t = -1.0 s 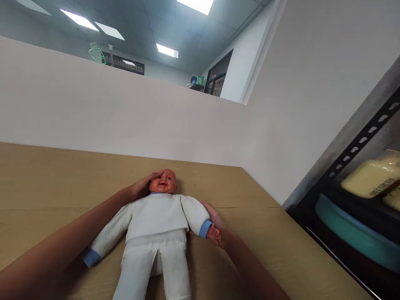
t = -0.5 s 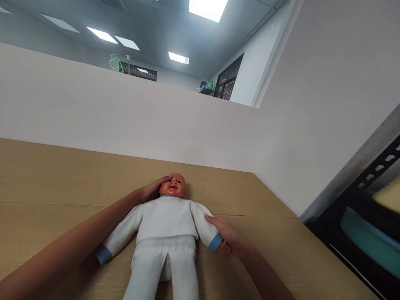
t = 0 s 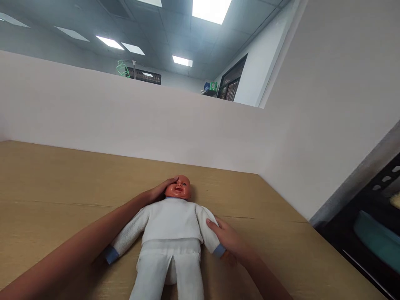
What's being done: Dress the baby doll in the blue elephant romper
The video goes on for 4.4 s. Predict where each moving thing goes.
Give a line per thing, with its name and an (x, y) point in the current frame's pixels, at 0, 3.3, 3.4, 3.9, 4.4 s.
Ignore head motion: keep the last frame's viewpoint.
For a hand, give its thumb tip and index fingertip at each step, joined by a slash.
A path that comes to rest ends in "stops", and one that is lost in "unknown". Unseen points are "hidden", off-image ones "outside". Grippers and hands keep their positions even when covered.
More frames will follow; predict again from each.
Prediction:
baby doll in white outfit: (172, 230) (162, 292) stops
left hand: (178, 178)/(186, 191) outside/(132, 298) outside/(147, 274) (135, 252)/(147, 215) outside

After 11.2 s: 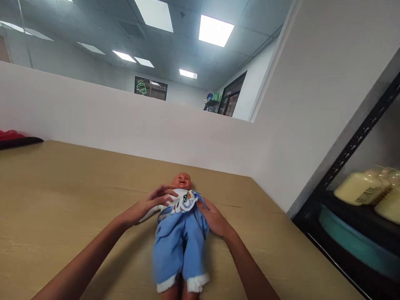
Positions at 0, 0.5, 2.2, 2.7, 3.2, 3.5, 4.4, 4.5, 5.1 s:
baby doll in white outfit: (180, 210) (180, 210) (180, 210) (178, 206) (182, 203) (183, 200) (183, 208) (181, 210) (189, 204)
blue elephant romper: (181, 235) (184, 230) (183, 227) (182, 225) (184, 230) (188, 228) (191, 253) (189, 259) (199, 253)
left hand: (172, 200)/(176, 192) (193, 211)/(195, 205) unknown
right hand: (195, 199)/(184, 199) (201, 231)/(195, 221) (193, 224)/(189, 219) outside/(182, 280) (221, 208)/(218, 199) (205, 218)/(195, 211) (200, 259)/(193, 249) (193, 262)/(194, 252) (208, 267)/(202, 249)

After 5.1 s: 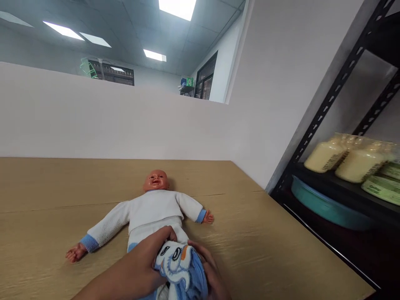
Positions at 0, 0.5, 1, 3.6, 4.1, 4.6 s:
baby doll in white outfit: (155, 218) (149, 213) stops
blue elephant romper: (179, 271) (165, 263) (168, 258) (167, 243) (171, 238) (181, 249)
left hand: (170, 282)/(174, 255) (167, 270)/(176, 235) (151, 278)/(176, 225) (165, 233)/(170, 211) (167, 248)/(179, 219) unknown
right hand: (192, 280)/(184, 260) outside/(183, 281) (193, 251)/(190, 248) (179, 249)/(171, 226) (187, 228)/(188, 220) (198, 255)/(195, 242)

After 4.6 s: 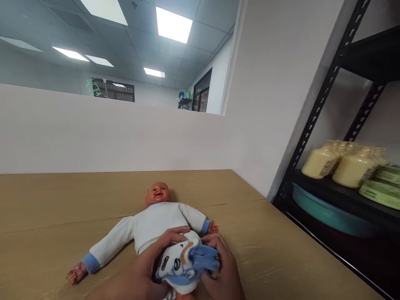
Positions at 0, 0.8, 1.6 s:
blue elephant romper: (185, 265) (184, 270) (172, 260)
right hand: (203, 270)/(199, 256) (209, 266)/(196, 249) (189, 227)/(188, 232)

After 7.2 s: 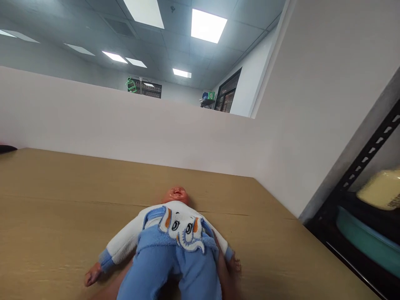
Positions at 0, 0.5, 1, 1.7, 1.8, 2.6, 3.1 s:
blue elephant romper: hidden (168, 258) (155, 258) (162, 246) (163, 249) (166, 249) (158, 245)

